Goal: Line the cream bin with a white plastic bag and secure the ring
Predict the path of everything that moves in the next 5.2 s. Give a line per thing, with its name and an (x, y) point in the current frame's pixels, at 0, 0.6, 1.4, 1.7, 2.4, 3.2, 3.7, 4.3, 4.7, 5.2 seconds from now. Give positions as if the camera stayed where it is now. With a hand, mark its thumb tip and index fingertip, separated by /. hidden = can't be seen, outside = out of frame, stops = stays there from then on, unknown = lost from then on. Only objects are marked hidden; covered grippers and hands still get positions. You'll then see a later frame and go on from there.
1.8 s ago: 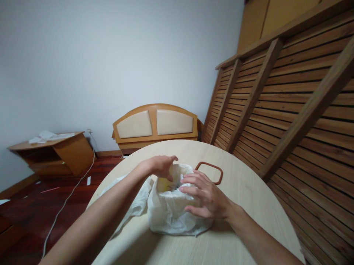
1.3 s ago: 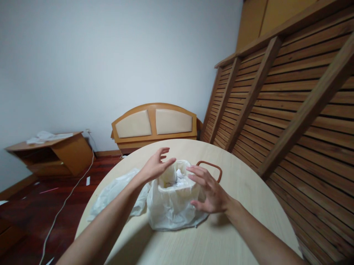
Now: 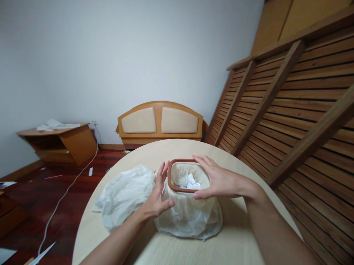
left hand: (173, 205)/(164, 163) (176, 197)/(172, 166) (174, 192)/(174, 173) (176, 197)/(174, 170) (177, 199)/(173, 166) (178, 196)/(176, 170) (177, 197)/(173, 166) stops
right hand: (194, 198)/(190, 156) (193, 202)/(185, 161) (191, 201)/(185, 163) (200, 202)/(194, 160) (202, 205)/(195, 159) (203, 207)/(192, 166) (201, 202)/(192, 166) (205, 209)/(192, 174) (205, 201)/(193, 176) (206, 205)/(193, 170)

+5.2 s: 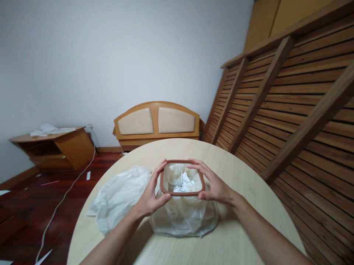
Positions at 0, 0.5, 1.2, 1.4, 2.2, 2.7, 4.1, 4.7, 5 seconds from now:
brown rectangular plastic ring: (183, 177) (184, 166) (157, 174) (168, 180) (180, 175) (184, 178) stops
left hand: (170, 196)/(167, 164) (166, 185)/(163, 167) (155, 152)/(152, 149) (172, 153)/(169, 141) (191, 153)/(178, 144) (166, 153)/(168, 153) (167, 193)/(170, 168) (169, 193)/(172, 171) (170, 194)/(173, 171)
right hand: (198, 202)/(186, 169) (187, 201)/(200, 175) (194, 159)/(194, 148) (189, 182)/(181, 138) (190, 201)/(180, 149) (189, 200)/(188, 157) (194, 204)/(187, 172) (193, 208)/(186, 181) (194, 209)/(187, 182)

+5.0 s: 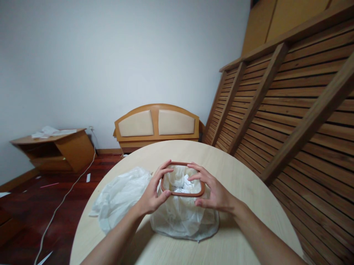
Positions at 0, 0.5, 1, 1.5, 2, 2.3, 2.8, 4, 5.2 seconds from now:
brown rectangular plastic ring: (183, 179) (182, 179) (182, 180) (181, 157) (136, 135) (134, 144) stops
cream bin lined with white bag: (184, 202) (184, 202) (184, 202) (183, 181) (143, 150) (139, 155) stops
left hand: (171, 192)/(174, 171) (170, 192)/(175, 171) (171, 194)/(176, 173) (175, 168)/(176, 167) (143, 140)/(142, 140) (146, 151)/(142, 144) (140, 189)/(141, 182) (181, 189)/(182, 178) (178, 186)/(179, 178)
right hand: (194, 206)/(187, 181) (195, 203)/(189, 190) (192, 200)/(186, 185) (204, 177)/(201, 159) (203, 174)/(199, 164) (200, 177)/(196, 168) (196, 185)/(195, 178) (186, 188)/(186, 175) (183, 188)/(184, 175)

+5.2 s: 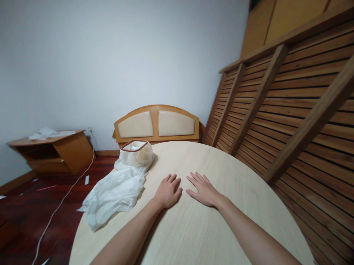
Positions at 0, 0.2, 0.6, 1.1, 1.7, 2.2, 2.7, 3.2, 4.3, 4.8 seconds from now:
brown rectangular plastic ring: (134, 146) (134, 146) (134, 146) (134, 146) (134, 146) (135, 145) (151, 145) (177, 156) (188, 178) (190, 177)
cream bin lined with white bag: (137, 157) (137, 157) (137, 157) (137, 157) (137, 157) (139, 156) (154, 157) (179, 171) (185, 182) (181, 186)
left hand: (181, 189)/(181, 180) (181, 189)/(181, 180) (181, 189)/(181, 180) (181, 189)/(181, 180) (173, 175)/(175, 170) (141, 147)/(140, 148) (154, 151)/(154, 150) (177, 167)/(179, 165) (184, 204)/(170, 163) (191, 198)/(175, 167)

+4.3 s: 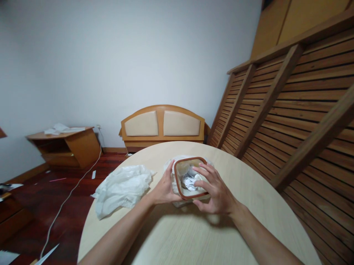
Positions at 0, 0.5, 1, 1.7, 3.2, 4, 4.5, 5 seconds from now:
brown rectangular plastic ring: (192, 177) (194, 176) (193, 168) (193, 166) (197, 174) stops
left hand: (188, 202)/(175, 161) (195, 196)/(181, 166) (196, 190)/(172, 165) (194, 189)/(175, 164) (194, 193)/(182, 169) stops
right hand: (195, 199)/(194, 187) (191, 197)/(190, 186) (193, 182)/(192, 182) (194, 180)/(195, 184) (194, 186)/(199, 165) (193, 186)/(199, 167) stops

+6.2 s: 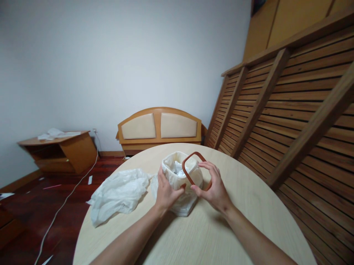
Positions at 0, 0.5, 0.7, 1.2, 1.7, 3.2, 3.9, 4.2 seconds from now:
brown rectangular plastic ring: (197, 172) (194, 175) (194, 174) (191, 176) (186, 163) (225, 172) (228, 170) (231, 170)
left hand: (183, 185)/(164, 164) (183, 186)/(158, 160) (182, 186)/(161, 158) (178, 188)/(186, 186) (177, 180)/(181, 174) (173, 176)/(177, 172) stops
right hand: (191, 184)/(199, 166) (189, 188)/(194, 168) (189, 187)/(195, 167) (189, 195)/(191, 176) (194, 182)/(190, 180) (218, 177)/(217, 176) (222, 177)/(221, 176) (217, 178)/(223, 174)

